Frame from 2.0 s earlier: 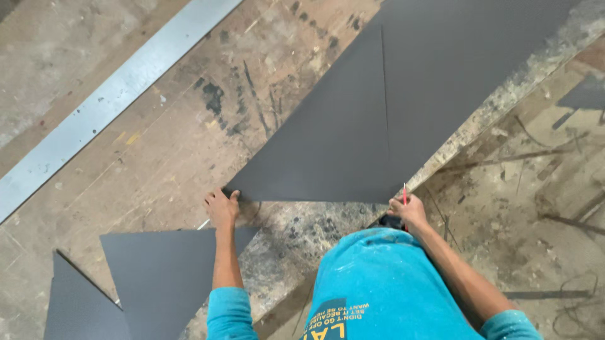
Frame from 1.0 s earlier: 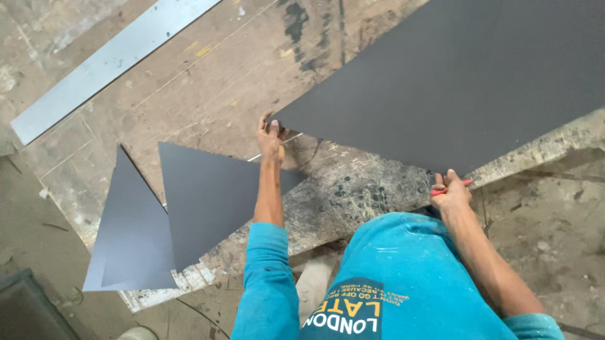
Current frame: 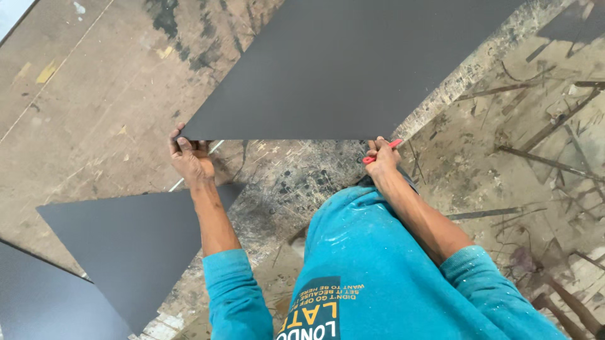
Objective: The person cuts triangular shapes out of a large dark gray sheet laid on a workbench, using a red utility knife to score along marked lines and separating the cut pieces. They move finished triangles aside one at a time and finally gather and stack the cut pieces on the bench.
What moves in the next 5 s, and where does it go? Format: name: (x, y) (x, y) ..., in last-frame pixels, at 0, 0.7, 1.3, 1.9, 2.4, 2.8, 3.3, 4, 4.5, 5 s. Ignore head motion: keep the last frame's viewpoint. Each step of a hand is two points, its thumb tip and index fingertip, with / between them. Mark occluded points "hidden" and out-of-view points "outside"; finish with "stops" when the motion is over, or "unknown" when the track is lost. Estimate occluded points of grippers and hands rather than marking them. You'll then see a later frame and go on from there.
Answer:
red utility knife: (382, 152) (378, 154) (376, 153) (382, 146) (379, 146) (374, 152) (372, 153) (374, 151) (376, 153) outside
large dark gray sheet: (416, 38) (404, 60) (397, 69) (386, 19) outside (404, 55) (395, 59) (409, 73) stops
dark gray triangle template: (307, 80) (297, 86) (293, 87) (308, 79) (318, 61) (294, 79) (292, 79) (303, 68) (297, 67) (295, 86)
left hand: (178, 132)/(174, 128) (180, 133)/(172, 128) (178, 135)/(169, 130) (180, 121)/(184, 126) (181, 123)/(178, 127) (181, 125)/(176, 127) (175, 128)/(169, 129) (365, 14)/outside outside (361, 5)/outside
right hand: (378, 130)/(383, 129) (374, 131)/(387, 134) (376, 130)/(382, 134) (372, 126)/(376, 127) (371, 128)/(375, 128) (366, 133)/(373, 136) (363, 134)/(368, 138) (365, 128)/(372, 134) (366, 136)/(372, 136) outside

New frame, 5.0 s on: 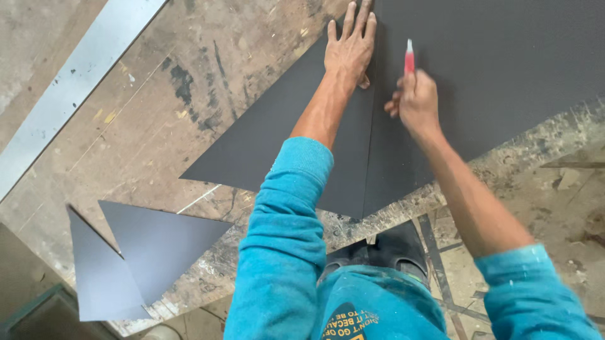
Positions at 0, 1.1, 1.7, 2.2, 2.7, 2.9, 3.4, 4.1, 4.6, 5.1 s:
red utility knife: (409, 66) (390, 17) (376, 149) (380, 133) (378, 132) (374, 157) (364, 231) (348, 196) (337, 191) (335, 188)
dark gray triangle template: (302, 137) (302, 137) (302, 137) (302, 137) (302, 137) (302, 137) (302, 137) (302, 137) (301, 122) (273, 137)
left hand: (364, 88)/outside (366, 97)/(379, 21) unknown
right hand: (408, 60)/(397, 79) (383, 25)/(395, 33) (372, 152)/(380, 158) (373, 140)/(383, 144) (371, 137)/(383, 139) (368, 168)/(377, 172) (361, 240)/(368, 244) (357, 202)/(365, 185) (338, 203)/(356, 178) (344, 200)/(349, 175)

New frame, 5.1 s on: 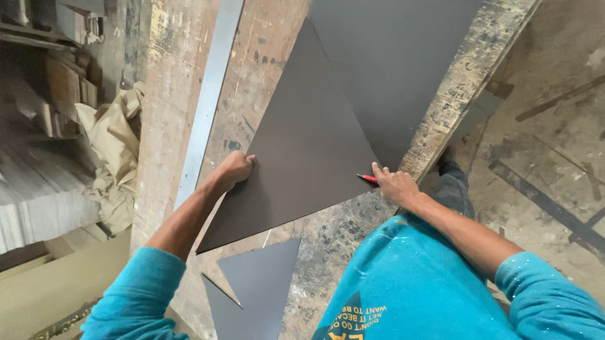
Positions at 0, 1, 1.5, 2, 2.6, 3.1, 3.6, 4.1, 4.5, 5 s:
red utility knife: (371, 178) (375, 155) hidden hidden outside (482, 15) (488, 16) (498, 11) (503, 6) (351, 27)
dark gray triangle template: (298, 156) (304, 184) hidden hidden (399, 42) (376, 104) (383, 96) (390, 94) (390, 79) (406, 64)
dark gray cut triangle: hidden (250, 211) (273, 265) stops
left hand: (256, 156)/(247, 170) (249, 265)/(254, 261) (295, 278)/(286, 281) (350, 150)/(326, 156) (389, 150)/(380, 152) (363, 212)/(353, 205) (372, 215)/(359, 213) (379, 217)/(368, 213) (382, 214)/(375, 212) (394, 213)/(389, 213)
right hand: (384, 185)/(376, 162) (366, 161)/(366, 154) outside unknown

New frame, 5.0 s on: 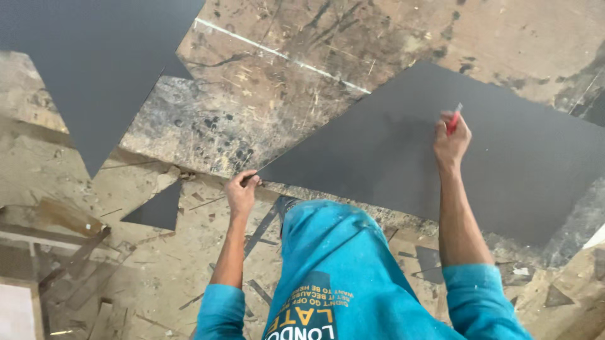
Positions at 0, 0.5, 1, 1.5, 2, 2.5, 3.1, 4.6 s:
red utility knife: (454, 121) (436, 61) (434, 63) (434, 62) (434, 61) (434, 61) (421, 63) (421, 68)
dark gray triangle template: (397, 156) (398, 157) (397, 161) (403, 160) (399, 152) (406, 154) (366, 162) (338, 159)
left hand: (258, 176)/(256, 171) (258, 184)/(255, 179) (256, 184)/(254, 178) (257, 185)/(255, 179) (258, 182)/(251, 171) (255, 179)/(251, 176) (405, 129)/(407, 102) (401, 124)/(402, 70)
right hand: (442, 124)/(443, 117) (429, 75)/(427, 62) stops

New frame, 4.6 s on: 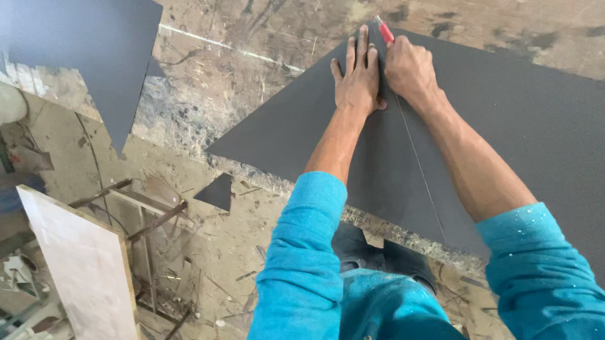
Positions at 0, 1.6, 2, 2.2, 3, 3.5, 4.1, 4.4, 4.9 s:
red utility knife: (386, 33) (426, 171) (427, 156) (426, 157) (447, 247) outside outside outside outside
large dark gray sheet: (520, 151) (520, 151) (520, 151) (520, 151) (520, 151) (520, 151) (586, 236) (515, 221) outside
left hand: (383, 108)/(374, 41) (387, 111)/(372, 99) (430, 221)/(411, 176) (434, 226)/(411, 179) (425, 219)/(406, 178) (423, 214)/(419, 168) (418, 208)/(414, 164) (414, 187)/(417, 158) (426, 202)/(421, 163)
right hand: (382, 34)/(392, 40) (422, 179)/(433, 188) (422, 163)/(433, 168) (416, 165)/(432, 162) (446, 253)/(456, 257) outside (586, 338)/outside outside outside

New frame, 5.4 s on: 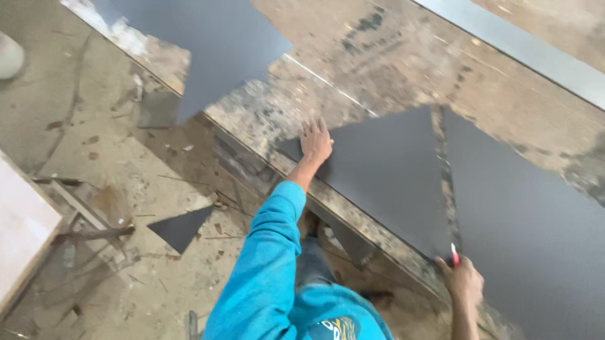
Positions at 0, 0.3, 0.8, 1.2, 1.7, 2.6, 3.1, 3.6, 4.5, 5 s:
red utility knife: (455, 257) (456, 253) (414, 234) (427, 272) (431, 295) (442, 298) (446, 296) (452, 294) (457, 299) (457, 299)
large dark gray sheet: (534, 231) (534, 231) (534, 231) (534, 231) (534, 231) (534, 231) (534, 231) (529, 238) (521, 249) (520, 248)
dark gray triangle template: (388, 175) (394, 178) (323, 155) (434, 161) (464, 199) (461, 226) (431, 202) (433, 200) (437, 204) (436, 205)
dark gray cut triangle: hidden hidden (302, 93) (280, 68) (347, 99) stops
left hand: (340, 142)/(325, 116) (321, 144)/(312, 139) (238, 114)/(236, 111) (245, 101)/(245, 100) (387, 187)/(393, 183) (428, 145)/(422, 134) (354, 165)/(354, 165) (348, 168)/(349, 162) (343, 186)/(345, 180) (340, 186)/(343, 181)
right hand: (443, 261)/(467, 265) (429, 251)/(464, 253) (404, 237)/(415, 244) (413, 258)/(415, 263) (430, 279)/(429, 281) (438, 287)/(449, 301) (458, 285)/(461, 292) (473, 282)/(467, 289) (476, 291)/(472, 292) (475, 290)/(472, 292)

